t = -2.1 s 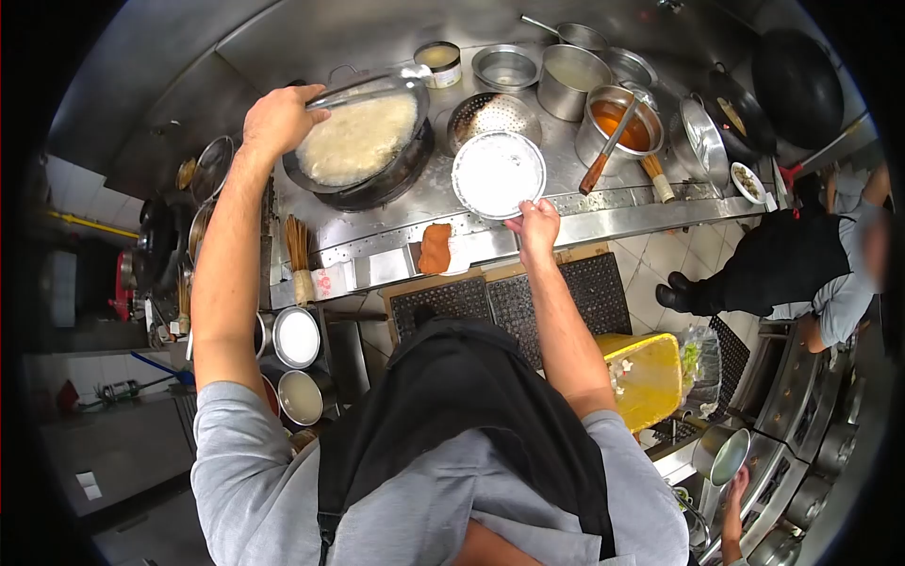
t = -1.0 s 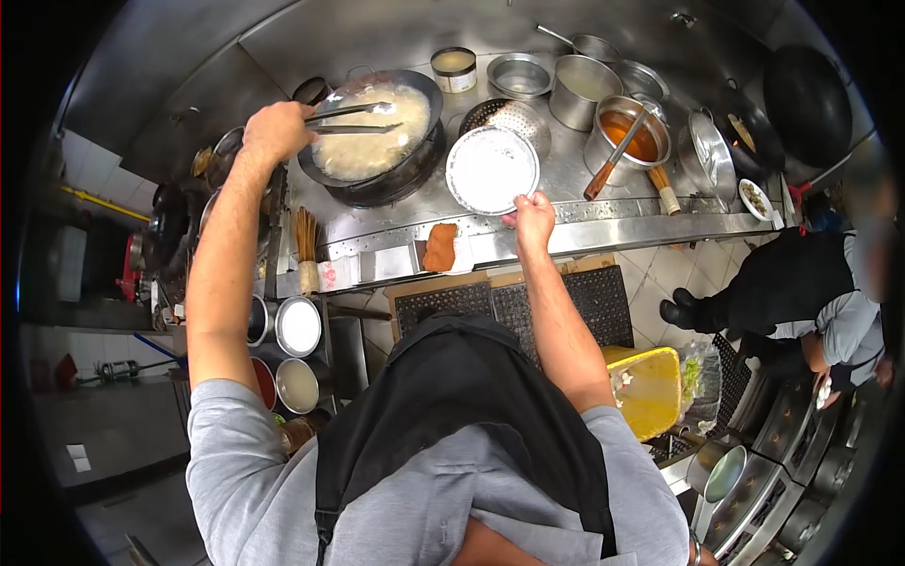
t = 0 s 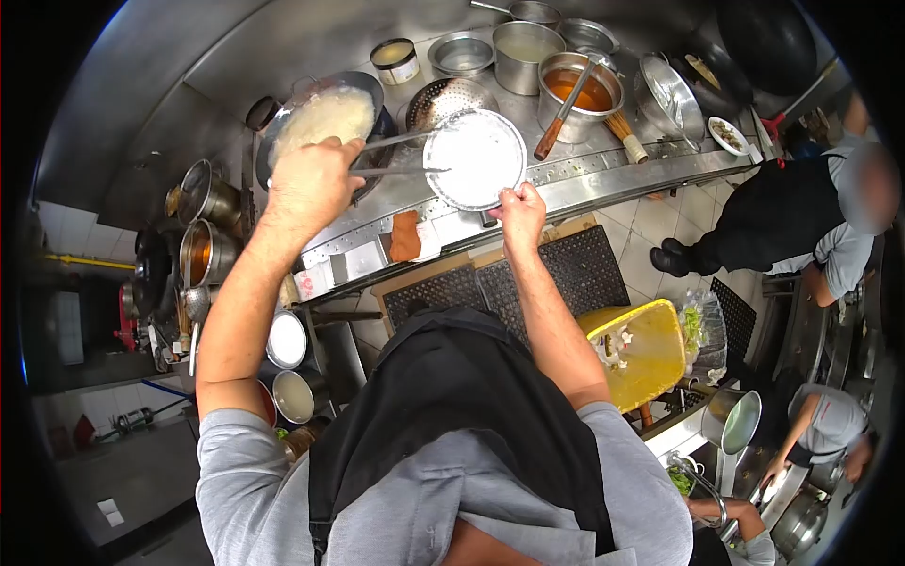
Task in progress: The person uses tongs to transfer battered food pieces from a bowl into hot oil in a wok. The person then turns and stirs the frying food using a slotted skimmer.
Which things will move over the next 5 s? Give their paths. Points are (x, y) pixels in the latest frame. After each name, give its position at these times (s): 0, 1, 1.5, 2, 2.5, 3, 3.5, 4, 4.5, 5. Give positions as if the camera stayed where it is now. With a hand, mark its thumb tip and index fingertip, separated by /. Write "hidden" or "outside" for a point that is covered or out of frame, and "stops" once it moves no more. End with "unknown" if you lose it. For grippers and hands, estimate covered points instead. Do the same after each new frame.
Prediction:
metal tongs: (396, 154) (507, 340) (546, 375) (561, 378) (649, 395) (748, 402) (769, 408) (765, 322) (670, 51) (464, 33)
metal bowl coated with white batter: (474, 160) (533, 288) (575, 398) (552, 523) (558, 529) stops
left hand: (355, 184)/(358, 148) (449, 324)/(453, 295) (477, 351)/(484, 314) (508, 364)/(516, 322) (601, 386)/(612, 348) (697, 402)/(700, 373) (720, 403)/(719, 387) (717, 368)/(714, 339) (534, 203)/(541, 191) (389, 309)/(394, 313)
right hand: (503, 189)/(504, 197) (542, 339)/(541, 334) (564, 452)/(568, 444) (529, 531)/(528, 520) (585, 449)/(588, 444) (637, 424)/(640, 419) (656, 418)/(664, 414) (692, 353)/(700, 337) (662, 131)/(659, 125) (469, 57)/(483, 53)

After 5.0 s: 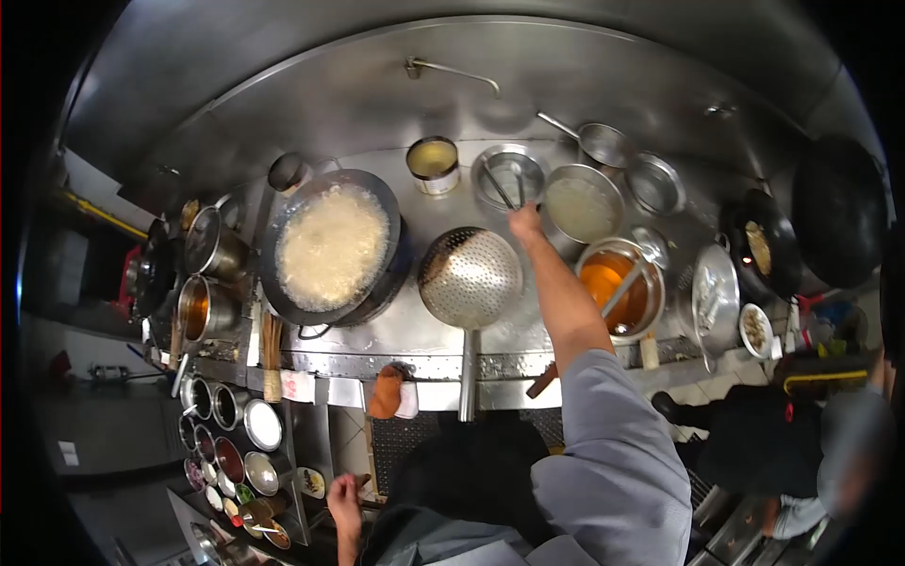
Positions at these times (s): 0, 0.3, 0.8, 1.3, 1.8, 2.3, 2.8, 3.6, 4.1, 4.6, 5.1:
metal tongs: (511, 190) (513, 191) (514, 199) (454, 305) (280, 422) (275, 395) (287, 397) stops
left hand: (352, 480)/(356, 482) (382, 526)/(384, 529) (354, 504)/(355, 508) (302, 475)/(303, 474) (277, 493)/(279, 491) (270, 502)/(272, 499) (290, 460)/(290, 472) outside outside (452, 513)/(459, 502) outside
right hand: (510, 209)/(529, 203) (514, 207)/(518, 207) (518, 218)/(526, 212) (465, 335)/(490, 318) (311, 438)/(321, 417) (297, 416)/(302, 398) (467, 483)/(468, 493) (531, 553)/(531, 541) (476, 544)/(476, 537) (451, 547)/(457, 524) outside/(505, 565)

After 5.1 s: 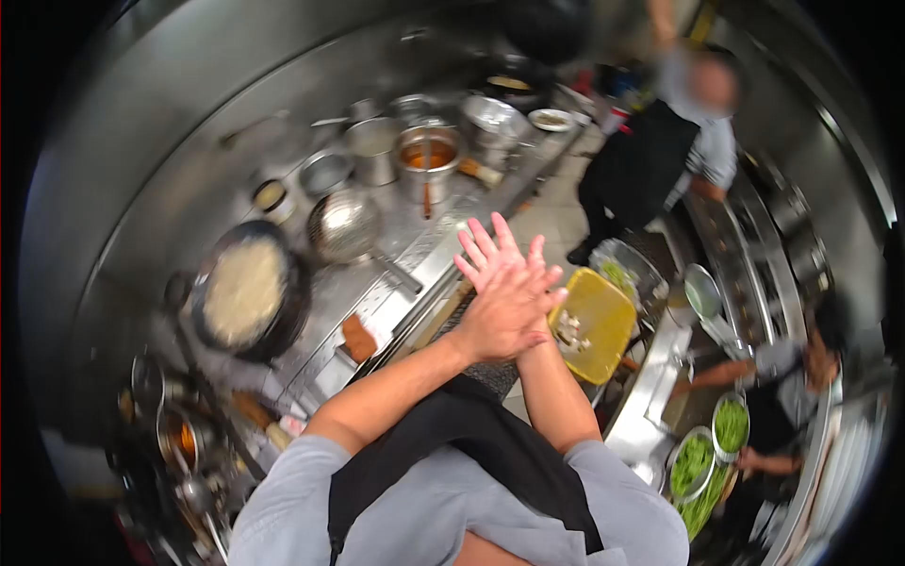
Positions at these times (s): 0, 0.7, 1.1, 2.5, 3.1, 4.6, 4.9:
left hand: (551, 340)/(560, 292) (387, 302)/(412, 297) (333, 394)/(347, 387) (388, 444)/(397, 454) (426, 515)/(431, 516) (406, 485)/(413, 485) (386, 450)/(392, 456)
right hand: (547, 239)/(493, 215) (431, 303)/(430, 292) (530, 381)/(539, 385) (505, 352)/(504, 356) (527, 398)/(527, 401) (382, 249)/(382, 268) (396, 257)/(395, 261)

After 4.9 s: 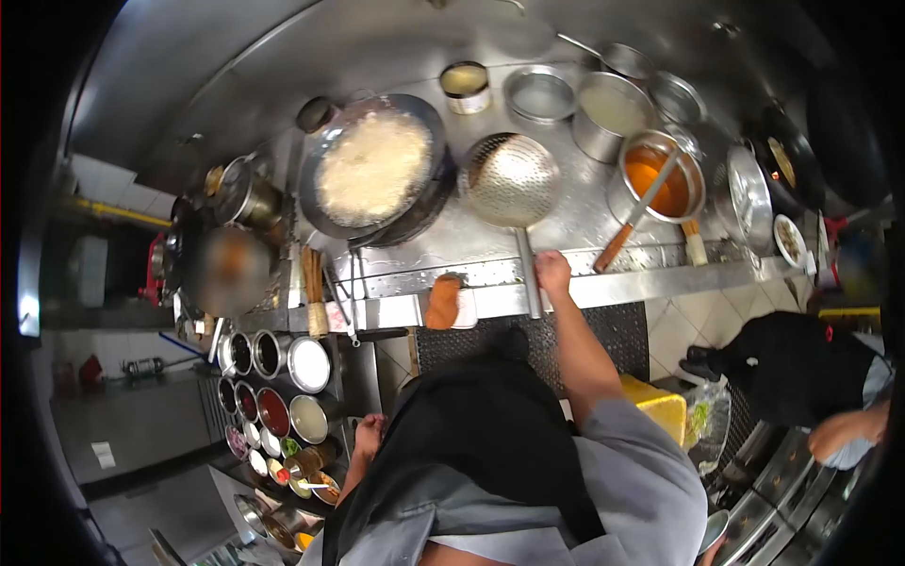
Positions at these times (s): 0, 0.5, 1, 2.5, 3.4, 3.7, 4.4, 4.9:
wire mesh skimmer: (232, 190) (232, 190) (232, 190) (300, 174) (389, 140) (357, 106) (356, 162) (292, 159)
left hand: (382, 415)/(383, 422) (227, 321)/(228, 317) (224, 273)/(230, 274) (255, 330)/(251, 306) (334, 296)/(333, 265) (308, 260)/(307, 236) (282, 261)/(286, 236) (269, 275)/(263, 257)
right hand: (542, 255)/(539, 256) (532, 292)/(527, 291) (570, 411)/(567, 408) (566, 436)/(562, 438) (563, 443)/(560, 448) (566, 443)/(560, 448) (566, 441)/(560, 444) (572, 437)/(568, 443)

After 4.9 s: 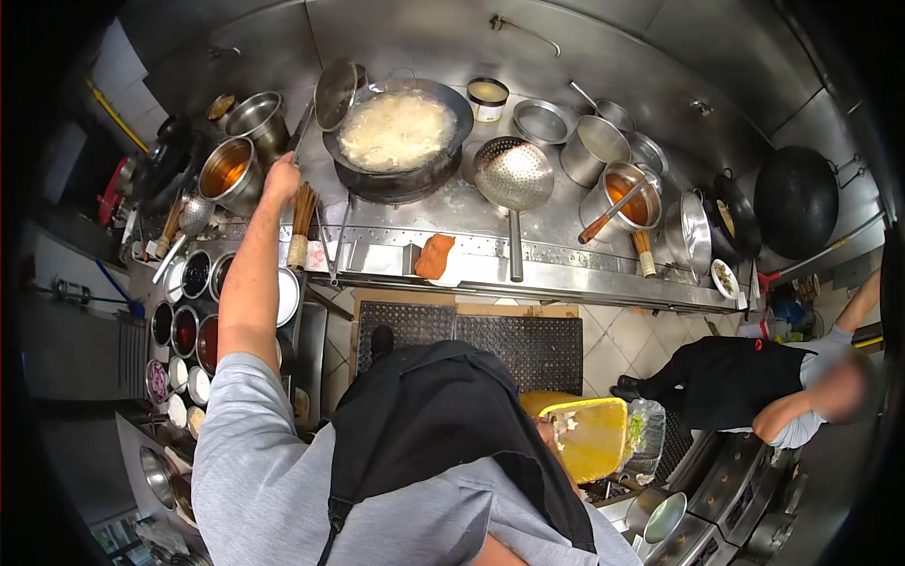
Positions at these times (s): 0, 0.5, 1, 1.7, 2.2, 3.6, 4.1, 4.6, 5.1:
wire mesh skimmer: (337, 95) (388, 142) (400, 130) (390, 129) (348, 100) (386, 130) (357, 112) (358, 105) (332, 83)
left hand: (297, 169)/(293, 154) (321, 191)/(324, 181) (358, 191)/(362, 185) (335, 200)/(337, 193) (313, 184)/(316, 164) (333, 205)/(334, 194) (314, 203)/(318, 191) (313, 198)/(315, 181) (289, 173)/(294, 157)

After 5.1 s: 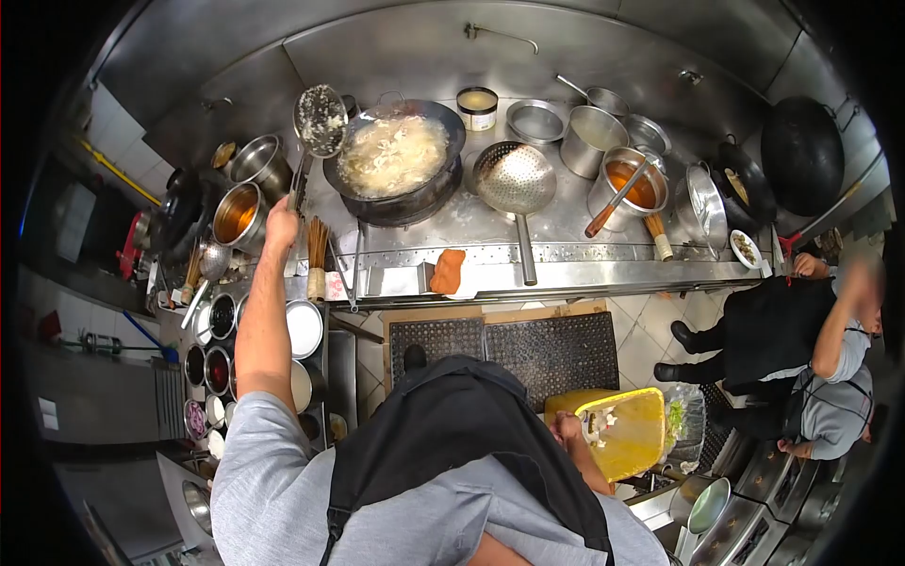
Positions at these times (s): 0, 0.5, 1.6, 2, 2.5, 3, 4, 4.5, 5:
wire mesh skimmer: (320, 120) (359, 162) (337, 141) (342, 136) (320, 89) (318, 47) (395, 140) (339, 111) (332, 133)
left hand: (292, 212)/(296, 196) (312, 238)/(320, 228) (304, 246)/(303, 229) (302, 251)/(303, 235) (286, 167)/(285, 154) (285, 141)/(280, 125) (311, 184)/(323, 169) (271, 181)/(275, 159) (286, 199)/(290, 191)
right hand: (558, 413)/(553, 414) (552, 423)/(549, 424) (550, 421)/(546, 422) (554, 405)/(550, 407) (531, 405)/(528, 407) (521, 400)/(519, 402) (550, 444)/(547, 445) (569, 428)/(565, 426) (550, 434)/(546, 435)

